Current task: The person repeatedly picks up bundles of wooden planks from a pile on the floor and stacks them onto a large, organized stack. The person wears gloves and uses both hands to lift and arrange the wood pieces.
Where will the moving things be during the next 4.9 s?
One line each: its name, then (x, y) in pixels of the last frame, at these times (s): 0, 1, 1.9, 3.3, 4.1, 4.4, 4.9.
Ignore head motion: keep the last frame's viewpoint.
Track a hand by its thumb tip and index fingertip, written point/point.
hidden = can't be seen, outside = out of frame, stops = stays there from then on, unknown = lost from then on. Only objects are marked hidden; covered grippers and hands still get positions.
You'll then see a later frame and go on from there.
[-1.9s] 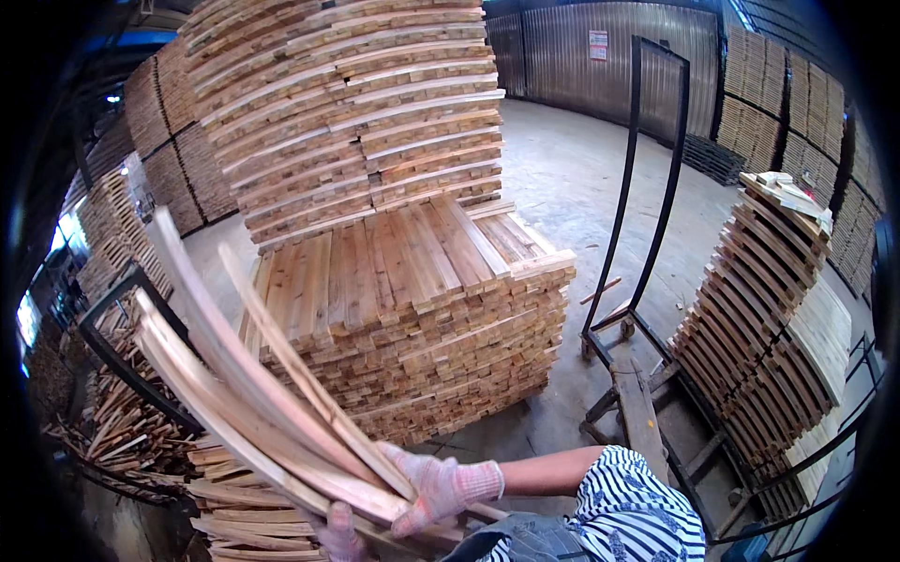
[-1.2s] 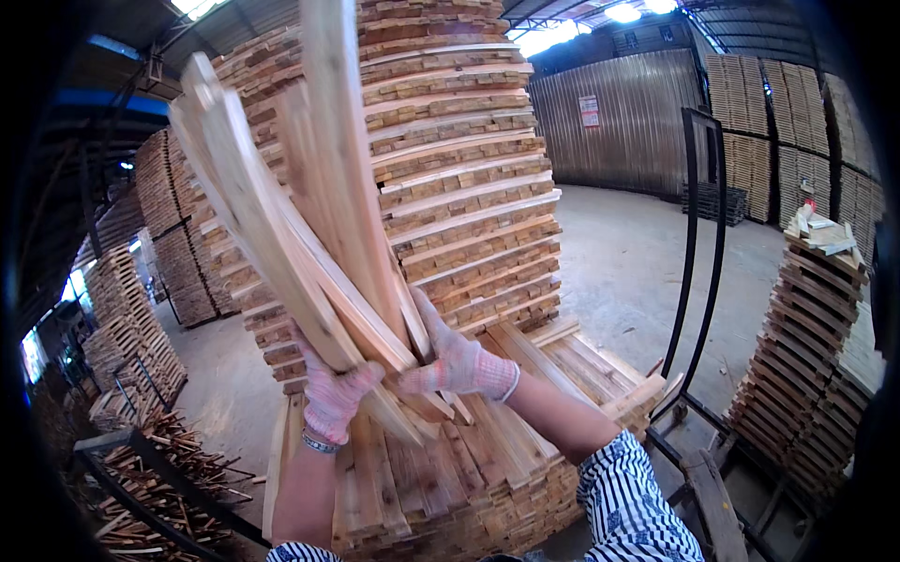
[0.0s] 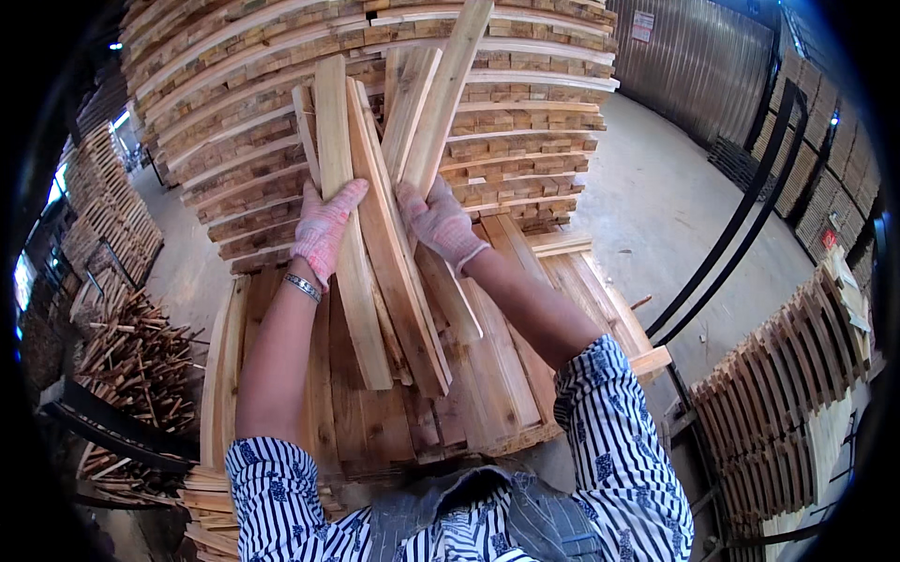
large bundle of wooden planks: (387, 211) (369, 193) (613, 300) (466, 286) (571, 270) (610, 279) (581, 297)
single wooden plank: hidden hidden hidden (531, 352) (531, 352) (495, 369) (476, 350)
left hand: (353, 189)/(324, 179) (353, 253)/(331, 209) (607, 266)/(606, 271) (469, 320)/(464, 297) (576, 234)/(573, 238) (527, 353)/(515, 311) (457, 389)/(451, 336)
right hand: (403, 190)/(414, 178) (419, 290)/(475, 210) (630, 284)/(624, 274) (532, 286)/(545, 268) (580, 248)/(562, 250) (604, 256)/(599, 265) (561, 286)/(573, 262)

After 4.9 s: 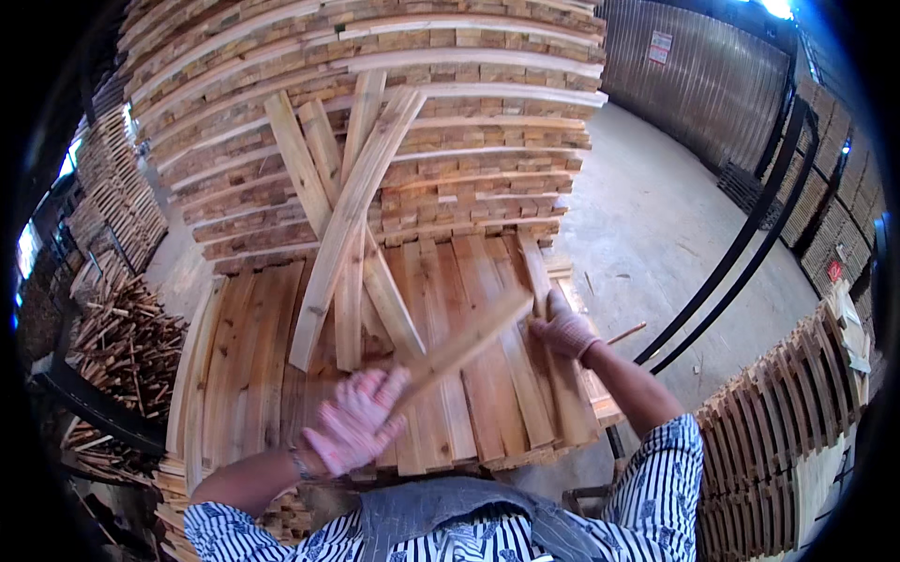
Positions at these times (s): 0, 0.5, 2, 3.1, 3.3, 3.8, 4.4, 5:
single wooden plank: (415, 379) (223, 312) (212, 247) stops
bunch of pale wooden planks: (345, 225) (345, 225) (539, 357) (598, 325) (574, 350) (606, 338) hidden hidden
left hand: (396, 414)/(395, 362) (236, 302)/(212, 268) (337, 246)/(342, 245) (406, 338)/(405, 324) (407, 332)/(401, 317) (518, 307)/(504, 278) (461, 382)/(457, 355) (455, 537)/(464, 505)
right hand: (534, 317)/(552, 292) (533, 324)/(555, 298) (527, 347)/(539, 325) (575, 297)/(580, 278) (553, 297)/(568, 289) (557, 294)/(551, 280) (577, 320)/(574, 315) (416, 502)/(398, 475)

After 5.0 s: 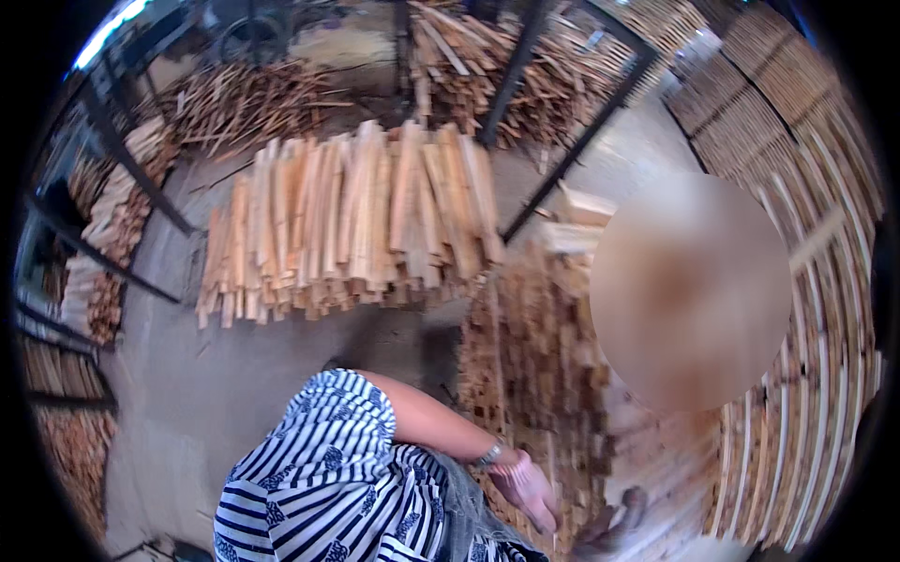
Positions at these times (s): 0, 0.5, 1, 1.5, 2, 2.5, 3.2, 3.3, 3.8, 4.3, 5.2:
single wooden plank: (765, 297) (765, 297) (765, 297) (765, 297) (765, 297) (765, 297) (765, 297) (765, 297) (765, 297) (765, 297) (725, 349)
small bundle of wooden planks: (312, 218) (312, 218) (243, 185) (245, 186) (231, 200) (230, 248) (401, 155) (511, 173) (825, 337) (748, 458) (663, 507)
left hand: (544, 527)/(550, 517) (272, 281)/(264, 296) (280, 231)/(250, 240) (276, 234)/(253, 243) (271, 254)/(264, 261) (267, 305)/(283, 317) (367, 205)/(403, 176) (455, 241)/(498, 188) unknown
right hand: (610, 507)/(634, 491) (376, 411)/(384, 401) (380, 440)/(390, 435) (365, 434)/(373, 430) (319, 339)/(332, 332) (259, 283)/(272, 282) (330, 235)/(426, 197) (399, 260)/(535, 236) unknown

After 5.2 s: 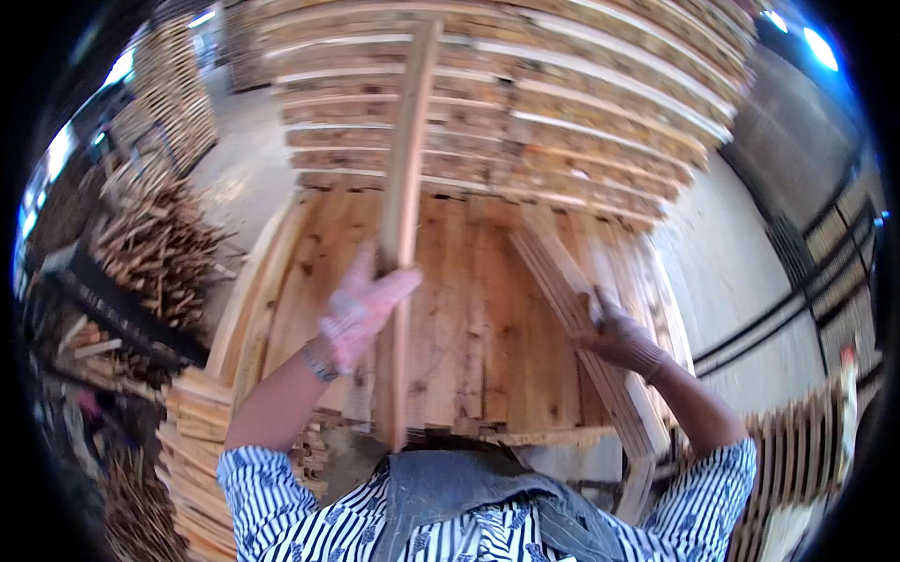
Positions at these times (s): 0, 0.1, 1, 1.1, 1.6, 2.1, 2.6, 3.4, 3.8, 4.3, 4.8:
single wooden plank: (398, 239) (420, 251) (439, 283) (426, 284) (280, 271) (271, 286) (281, 149) (421, 172) (397, 215) (405, 217) (412, 211)
small bundle of wooden planks: (591, 330) (600, 351) (683, 338) (689, 331) (588, 341) (601, 328) (718, 223) (575, 336) (577, 348) (578, 339) (562, 242)
left hand: (413, 271)/(391, 239) (412, 298)/(396, 260) (420, 320)/(397, 277) (418, 310)/(396, 271) (289, 296)/(261, 266) (298, 309)/(275, 280) (301, 172)/(288, 149) (398, 193)/(406, 162) (391, 230)/(398, 217) (384, 225)/(386, 217) (365, 216)/(369, 197)
right hand: (578, 339)/(591, 301) (576, 352)/(584, 301) (670, 316)/(675, 292) (679, 313)/(683, 290) (574, 363)/(583, 304) (594, 353)/(612, 292) (691, 224)/(713, 179) (603, 362)/(602, 333) (608, 371)/(602, 339) (609, 340)/(611, 333) (567, 265)/(563, 252)

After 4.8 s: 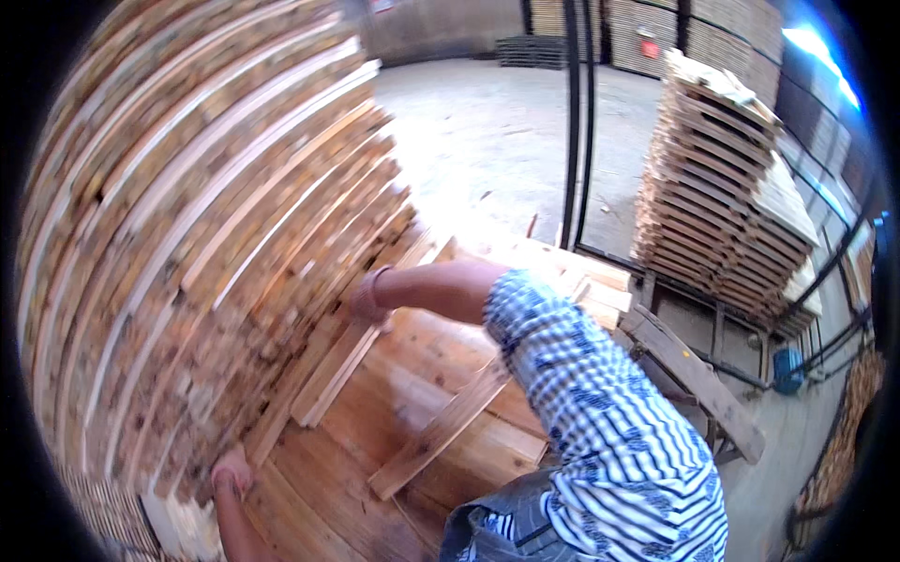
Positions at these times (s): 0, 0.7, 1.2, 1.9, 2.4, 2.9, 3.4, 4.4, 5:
single wooden plank: (267, 429) (270, 411) (263, 437) (245, 459) stops
small bundle of wooden planks: (363, 330) (385, 291) (381, 300) stops
left hand: (253, 471)/(237, 453) (252, 459)/(233, 438) (267, 470)/(238, 444) outside outside outside outside unknown
right hand: (391, 331)/(377, 323) (400, 299)/(380, 287) (515, 398)/(478, 367) (501, 461)/(469, 437) outside/(595, 554) outside outside unknown

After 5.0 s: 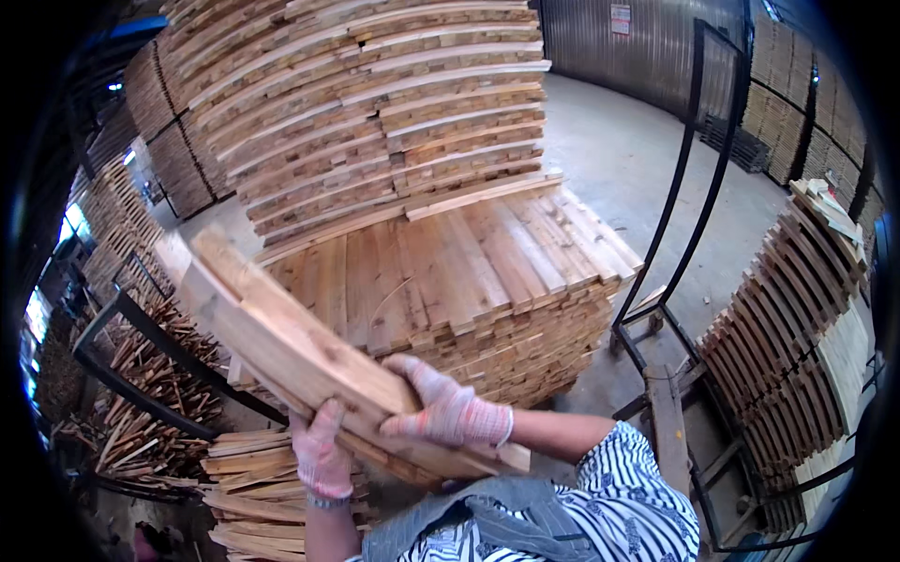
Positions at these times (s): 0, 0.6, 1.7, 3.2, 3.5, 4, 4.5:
bundle of wooden planks: (330, 372) (272, 143) (350, 258) (328, 334) (323, 332) (330, 346) (340, 332)
pair of wooden planks: hidden hidden (511, 198) (529, 257) (526, 256) (523, 252) (535, 262)
left hand: (325, 405)/(309, 376) (250, 161)/(238, 137) (323, 292)/(313, 247) (344, 346)/(347, 325) (333, 344)/(338, 329) (323, 352)/(324, 339) (324, 349)/(325, 314)
right hand: (380, 436)/(385, 368) (279, 205)/(299, 161) (522, 226)/(533, 205) (553, 271)/(551, 238) (545, 269)/(547, 246) (549, 258)/(550, 245) (564, 264)/(548, 256)

